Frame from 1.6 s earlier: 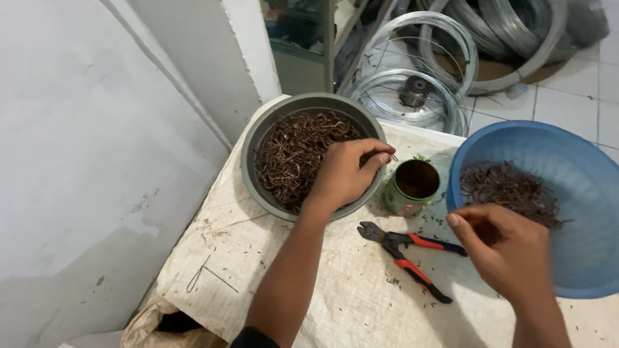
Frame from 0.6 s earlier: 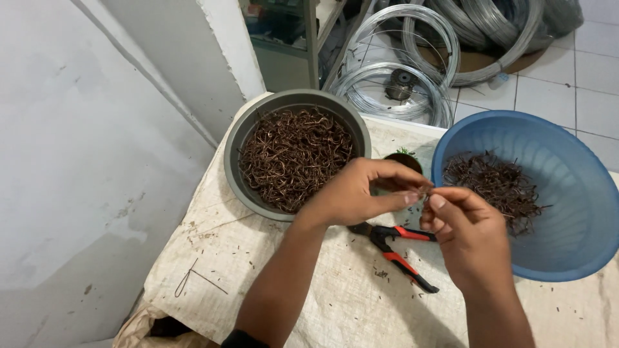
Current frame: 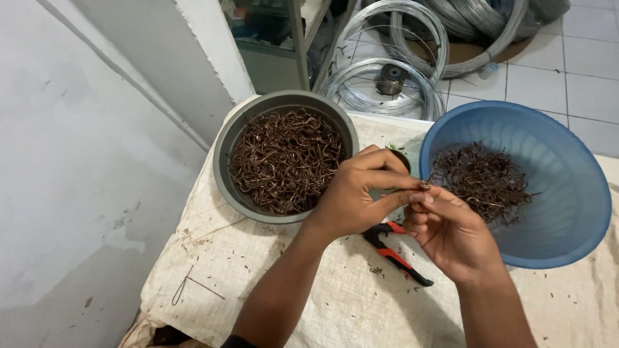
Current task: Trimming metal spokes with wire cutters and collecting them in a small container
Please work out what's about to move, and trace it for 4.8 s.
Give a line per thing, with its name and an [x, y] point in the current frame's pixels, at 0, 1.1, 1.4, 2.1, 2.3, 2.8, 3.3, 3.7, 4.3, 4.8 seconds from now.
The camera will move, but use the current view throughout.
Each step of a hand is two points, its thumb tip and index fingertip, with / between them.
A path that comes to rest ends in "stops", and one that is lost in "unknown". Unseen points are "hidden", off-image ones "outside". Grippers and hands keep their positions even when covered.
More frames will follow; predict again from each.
wire cutters with red and black handles: [380, 237] [389, 237] [429, 235] [425, 219] [416, 218] [415, 217] [419, 215] [426, 212] [423, 209] [424, 206]
small bent copper-brown wire spoke: [427, 185] [382, 144] [384, 143] [400, 168] [403, 167] [400, 173] [396, 169] [395, 166] [391, 167] [389, 165]
left hand: [421, 197]/[424, 185] [383, 153]/[378, 150] [385, 154]/[380, 145] [398, 178]/[396, 178] [399, 180]/[397, 181] [399, 182]/[397, 185] [400, 179]/[396, 184] [400, 175]/[395, 181] [395, 175]/[390, 183] [392, 174]/[387, 180]
right hand: [425, 200]/[416, 192] [391, 261]/[406, 224] [422, 262]/[432, 219] [415, 246]/[410, 209] [408, 247]/[407, 213] [409, 247]/[407, 244] [416, 240]/[417, 249] [419, 233]/[431, 246] [413, 229]/[427, 234] [418, 222]/[426, 238]

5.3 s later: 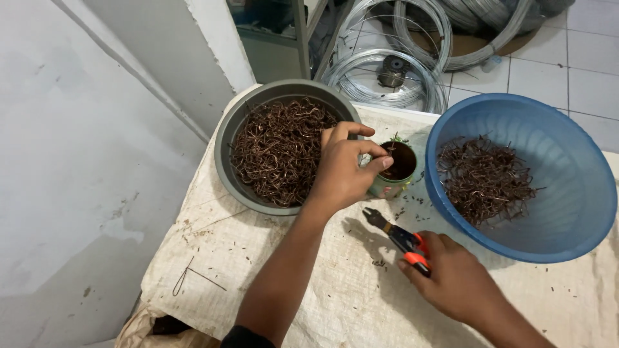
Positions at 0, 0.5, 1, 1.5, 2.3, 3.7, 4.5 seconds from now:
wire cutters with red and black handles: [404, 242] [384, 239] [373, 257] stops
small bent copper-brown wire spoke: [392, 151] [398, 156] [436, 184] [484, 183] hidden hidden hidden
left hand: [390, 161]/[387, 158] [396, 167]/[393, 162] [429, 190]/[427, 185] [474, 199]/[472, 192] [494, 190]/[501, 192] [330, 147]/[328, 134] [401, 189]/[407, 182]
right hand: [400, 264]/[415, 239] [374, 259]/[398, 217] [449, 188]/[456, 170] [494, 183]/[493, 176] [507, 186]/[505, 178] [388, 242]/[387, 233] [405, 200]/[406, 186]

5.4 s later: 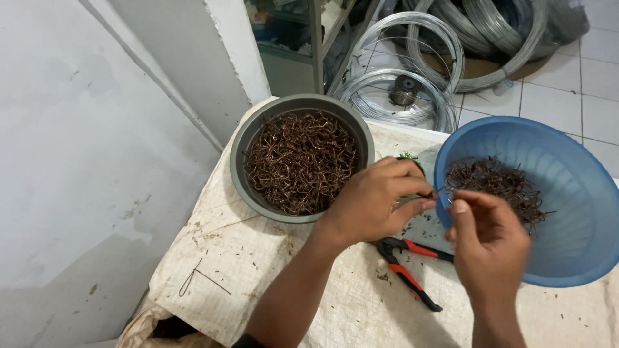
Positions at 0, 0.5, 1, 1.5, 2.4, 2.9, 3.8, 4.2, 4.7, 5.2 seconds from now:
wire cutters with red and black handles: [393, 249] [393, 249] [393, 249] [393, 249] [438, 250] [451, 234] [443, 236] [435, 231] [425, 229] [430, 224]
small bent copper-brown wire spoke: [437, 193] [436, 209] [425, 202] [417, 180] [411, 159] [416, 164] [417, 188] [419, 185] [414, 184] [422, 172]
left hand: [432, 207]/[430, 194] [426, 216]/[428, 208] [423, 208]/[425, 202] [412, 187]/[412, 182] [407, 171]/[404, 161] [419, 176]/[411, 169] [413, 203]/[413, 192] [415, 198]/[412, 189] [411, 197]/[409, 192] [418, 187]/[413, 182]
right hand: [459, 207]/[457, 199] [458, 209]/[455, 207] [451, 229]/[450, 209] [394, 282]/[417, 240] [432, 270]/[423, 256] [431, 263]/[425, 233] [429, 261]/[429, 225] [428, 259]/[427, 219] [425, 260]/[415, 232] [430, 253]/[418, 247]

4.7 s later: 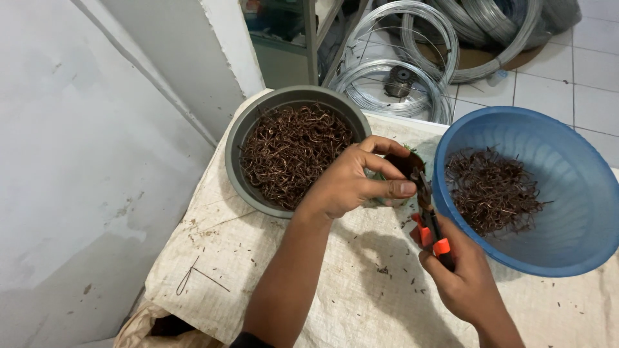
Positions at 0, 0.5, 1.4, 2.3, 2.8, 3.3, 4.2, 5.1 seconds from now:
wire cutters with red and black handles: [429, 222] [434, 216] [433, 206] [437, 207] [408, 245] [405, 244] [409, 261] [409, 261]
small bent copper-brown wire spoke: [415, 176] [422, 163] [407, 159] [407, 160] [417, 167] [423, 174] [489, 200] hidden
left hand: [413, 189]/[410, 184] [419, 179]/[413, 174] [411, 169]/[402, 178] [407, 168]/[398, 172] [414, 179]/[409, 171] [417, 184]/[412, 174] [479, 206]/[473, 192] [508, 200]/[508, 198]
right hand: [425, 252]/[415, 224] [430, 245]/[417, 239] [423, 226]/[427, 240] [429, 235]/[437, 255] [409, 271]/[424, 240] [404, 261]/[420, 229] [499, 205]/[507, 197] [522, 192]/[525, 193]

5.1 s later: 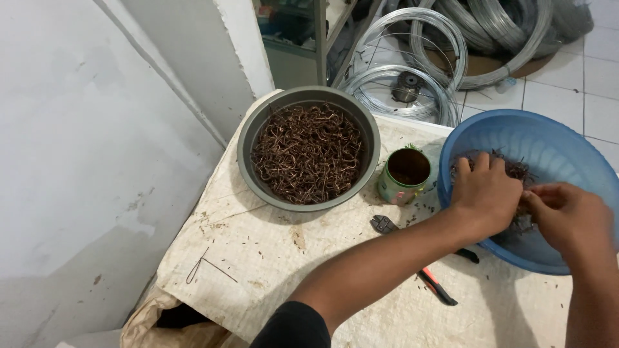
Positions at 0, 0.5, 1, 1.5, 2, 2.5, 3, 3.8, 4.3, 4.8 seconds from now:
wire cutters with red and black handles: [416, 257] [416, 257] [416, 257] [409, 238] [410, 234] [437, 179] [442, 176] [449, 174] [514, 156] [518, 158]
small bent copper-brown wire spoke: hidden hidden hidden hidden hidden hidden hidden [370, 149] [425, 176] [435, 178]
left hand: [512, 200]/[512, 199] [426, 163]/[430, 150] [335, 155]/[339, 145] [337, 152]/[345, 144] [354, 155]/[355, 147] [343, 146]/[344, 149] [346, 139]/[347, 145] [370, 143]/[371, 141] [414, 159]/[418, 165] [423, 178]/[429, 172]
right hand: [527, 193]/[530, 195] [524, 186]/[532, 187] [403, 243]/[398, 240] [396, 258]/[409, 227] [396, 246]/[407, 227] [439, 213]/[401, 177] [422, 211]/[402, 176] [415, 201]/[406, 178] [441, 175]/[447, 166] [452, 178]/[456, 172]

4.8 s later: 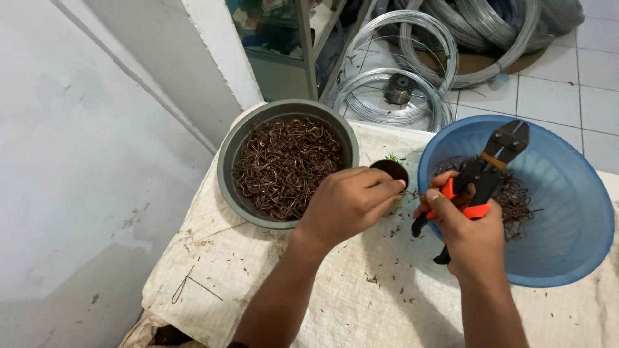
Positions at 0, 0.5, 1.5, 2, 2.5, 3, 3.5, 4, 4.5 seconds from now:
wire cutters with red and black handles: [474, 182] [462, 184] [436, 206] [419, 209] [417, 210] [410, 216] [406, 219] [422, 217] [420, 215]
small bent copper-brown wire spoke: [411, 192] [408, 186] [390, 149] [395, 154] [392, 157] [388, 169] stops
left hand: [398, 194]/[404, 188] [398, 195]/[402, 190] [386, 165]/[384, 155] [393, 168]/[391, 166] [392, 170]/[390, 169] [388, 177]/[386, 179] [386, 182]/[384, 190] stops
right hand: [429, 192]/[433, 185] [427, 196]/[432, 170] [416, 230]/[413, 216] [403, 231]/[408, 229] [405, 231]/[408, 236] [398, 231]/[413, 256] [390, 234]/[409, 265] [408, 235]/[432, 258] [412, 238]/[430, 254]

